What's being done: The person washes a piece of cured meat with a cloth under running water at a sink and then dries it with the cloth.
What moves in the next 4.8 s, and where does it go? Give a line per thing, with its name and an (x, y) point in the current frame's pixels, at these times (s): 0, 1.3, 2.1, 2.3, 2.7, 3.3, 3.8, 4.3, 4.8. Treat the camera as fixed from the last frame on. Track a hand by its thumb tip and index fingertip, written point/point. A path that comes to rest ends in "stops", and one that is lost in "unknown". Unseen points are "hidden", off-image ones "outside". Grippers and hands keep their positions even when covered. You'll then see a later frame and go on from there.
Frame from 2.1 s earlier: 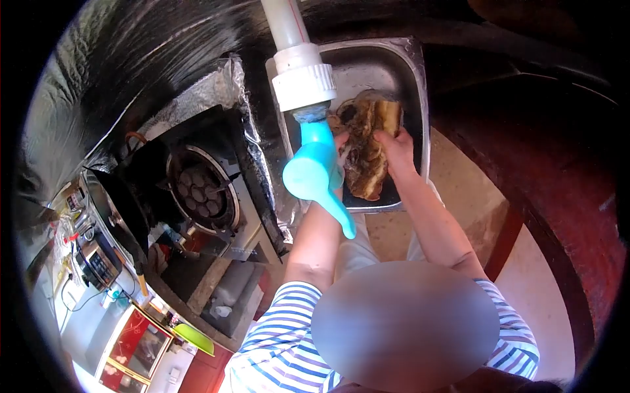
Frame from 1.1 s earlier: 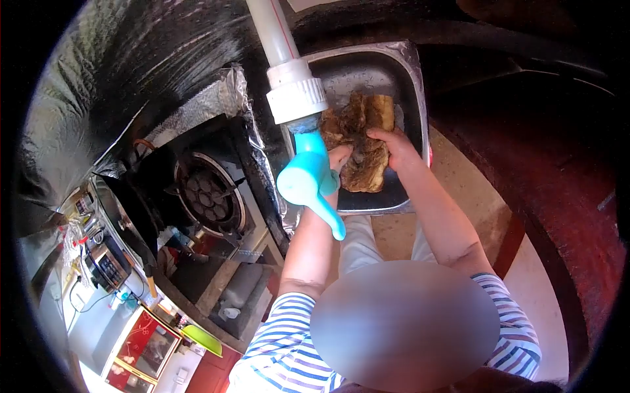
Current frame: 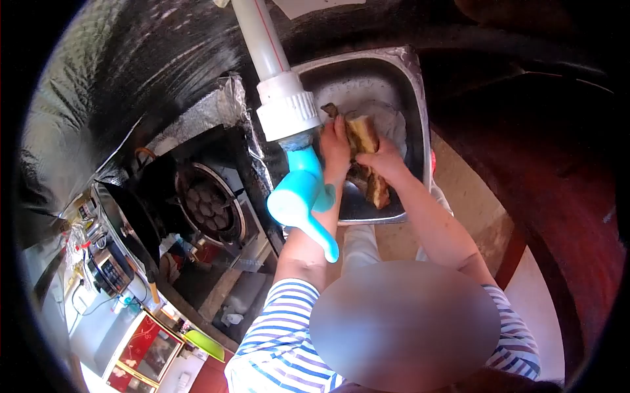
slab of cured meat: (364, 152) (360, 154) (351, 152) (355, 153) (361, 160) (356, 155) (353, 147) (351, 140) (349, 157)
grey-white cloth: (388, 124) (388, 124) (370, 161) (362, 164) (349, 108) (353, 100) (360, 155) (363, 153) (356, 108)
left hand: (340, 118)/(339, 123) (340, 166)/(335, 158) (344, 172)/(340, 162) (351, 170)/(346, 159) (346, 162)/(344, 155) (342, 161)/(340, 156) (341, 162)/(344, 159) (337, 160)/(342, 156) (333, 162)/(345, 157)
right hand: (358, 158)/(365, 135) (366, 141)/(364, 127) (374, 165)/(367, 139) (359, 153)/(352, 135) (361, 109)/(363, 94) (366, 99)/(372, 84) (366, 139)/(377, 125) (368, 154)/(379, 145) (373, 106)/(381, 104)

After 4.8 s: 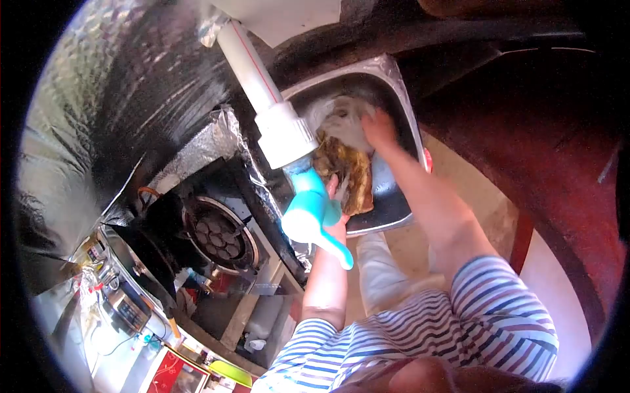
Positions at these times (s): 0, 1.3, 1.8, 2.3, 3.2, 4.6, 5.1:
slab of cured meat: (348, 170) (350, 167) (348, 137) (336, 141) (357, 147) (341, 155) (338, 146)
grey-white cloth: (346, 122) (340, 137) (357, 166) (364, 146) hidden (367, 155) (365, 178)
left hand: (333, 178)/(344, 171) (332, 167)/(333, 163) (340, 159)/(341, 154) (329, 153)/(327, 148) (342, 157)/(339, 157) (324, 156)/(327, 153) (329, 157)/(350, 149)
right hand: (362, 118)/(370, 114) (341, 115)/(342, 110) (362, 170)/(362, 165) (376, 153)/(381, 140) (360, 157)/(369, 147) (374, 146)/(374, 136) (346, 202)/(346, 186)

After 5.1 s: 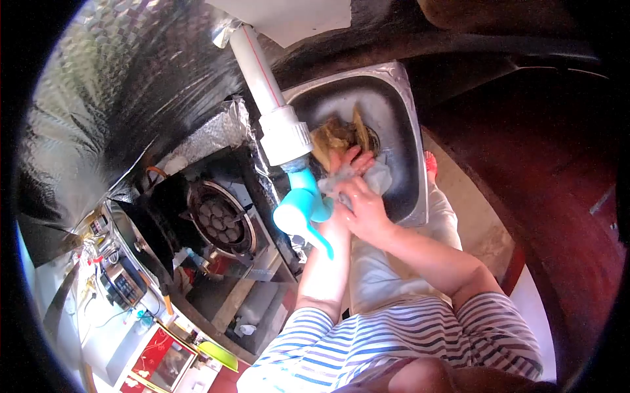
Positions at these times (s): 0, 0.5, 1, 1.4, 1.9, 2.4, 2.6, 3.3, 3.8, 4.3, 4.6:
slab of cured meat: (340, 140) (340, 140) (343, 167) (345, 164) (322, 177) (314, 178) (309, 185) hidden hidden hidden hidden
grey-white cloth: (362, 179) (375, 176) (322, 122) (325, 146) (316, 123) (343, 178) (340, 147) hidden hidden hidden hidden
left hand: (331, 155)/(353, 149) (386, 202)/(378, 174) (340, 176)/(328, 169) (356, 175)/(336, 168) (325, 177)/(330, 169) (313, 177)/(330, 170) (314, 178)/(327, 167) (344, 182)/(327, 165) (333, 177)/(328, 166) (336, 171)/(333, 167) (340, 168)/(336, 164)
right hand: (342, 200)/(344, 184) (378, 153)/(378, 145) (325, 131)/(322, 118) (339, 175)/(334, 170) (325, 126)/(319, 119) (355, 190)/(343, 186) (337, 140)/(336, 134) (323, 160)/(319, 157) (355, 181)/(351, 174) (364, 142)/(354, 130) (373, 157)/(367, 146)

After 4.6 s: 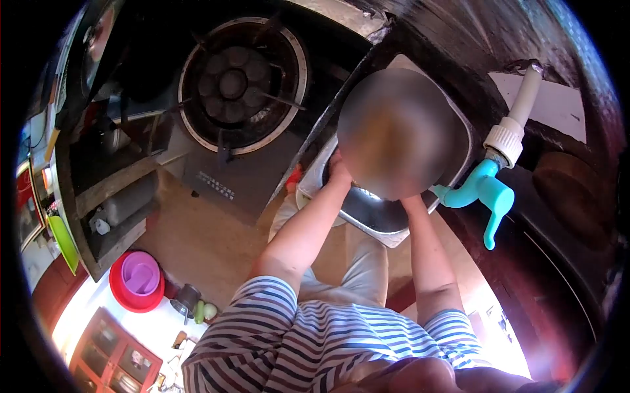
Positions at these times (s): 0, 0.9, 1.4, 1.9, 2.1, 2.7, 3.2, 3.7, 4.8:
grey-white cloth: hidden (406, 164) (412, 165) (395, 158) (389, 146) (396, 186) (401, 220) (398, 208) (398, 231)
left hand: (359, 150)/(352, 142) (403, 153)/(402, 152) (388, 171)/(391, 147) (391, 168)/(393, 143) (385, 142)/(378, 119) (492, 255)/(495, 189) (463, 248)/(487, 178) (412, 194)/(411, 178) (393, 217)/(406, 212)
right hand: (398, 170)/(401, 158) (420, 156)/(426, 151) (439, 164)/(442, 160) (395, 140)/(390, 131) (405, 150)/(386, 141) (404, 171)/(392, 161) (408, 205)/(393, 196) (410, 212)/(383, 206) (388, 227)/(384, 222)

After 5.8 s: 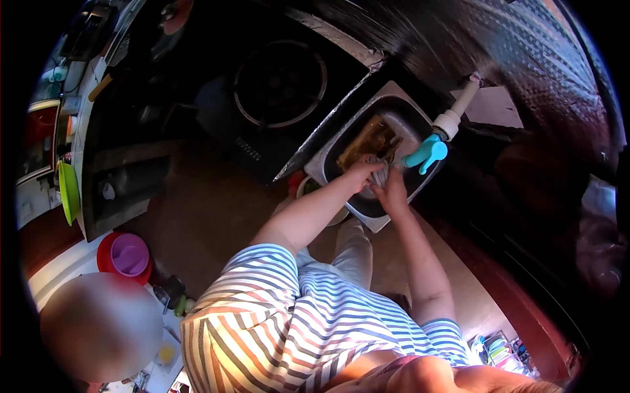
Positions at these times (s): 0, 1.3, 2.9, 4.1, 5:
grey-white cloth: (380, 173) (364, 257) (389, 382) outside (389, 297)
left hand: (380, 164)/(376, 156) (422, 284)/(421, 274) outside/(410, 386) outside (430, 311)/(442, 300)
right hand: (379, 182)/(389, 167) (413, 257)/(419, 243) (515, 229)/(517, 226) (396, 243)/(405, 235) (483, 250)/(479, 239)

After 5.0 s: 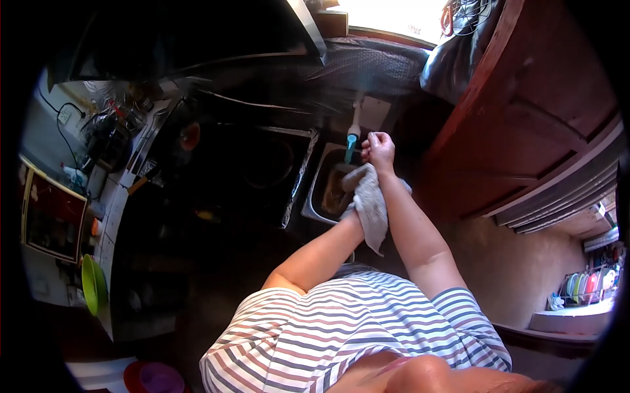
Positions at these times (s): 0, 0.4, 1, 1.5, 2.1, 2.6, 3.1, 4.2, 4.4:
grey-white cloth: (368, 201) (355, 168) (367, 177) (318, 233) (332, 173) (318, 217) (311, 217) (263, 205) (282, 193)
left hand: (395, 189)/(398, 183) (376, 180)/(372, 172) (357, 75)/(358, 74) (294, 112)/(287, 116) (347, 156)/(340, 153) (356, 207)/(353, 199) (302, 223)/(301, 203) (285, 197)/(286, 193) (303, 192)/(303, 188)
right hand: (370, 132)/(370, 134) (365, 168)/(366, 164) (373, 143)/(351, 135) (300, 254)/(288, 232) (311, 195)/(304, 182) (315, 237)/(293, 207) (296, 230)/(291, 216) (313, 228)/(314, 230) (314, 224)/(315, 226)

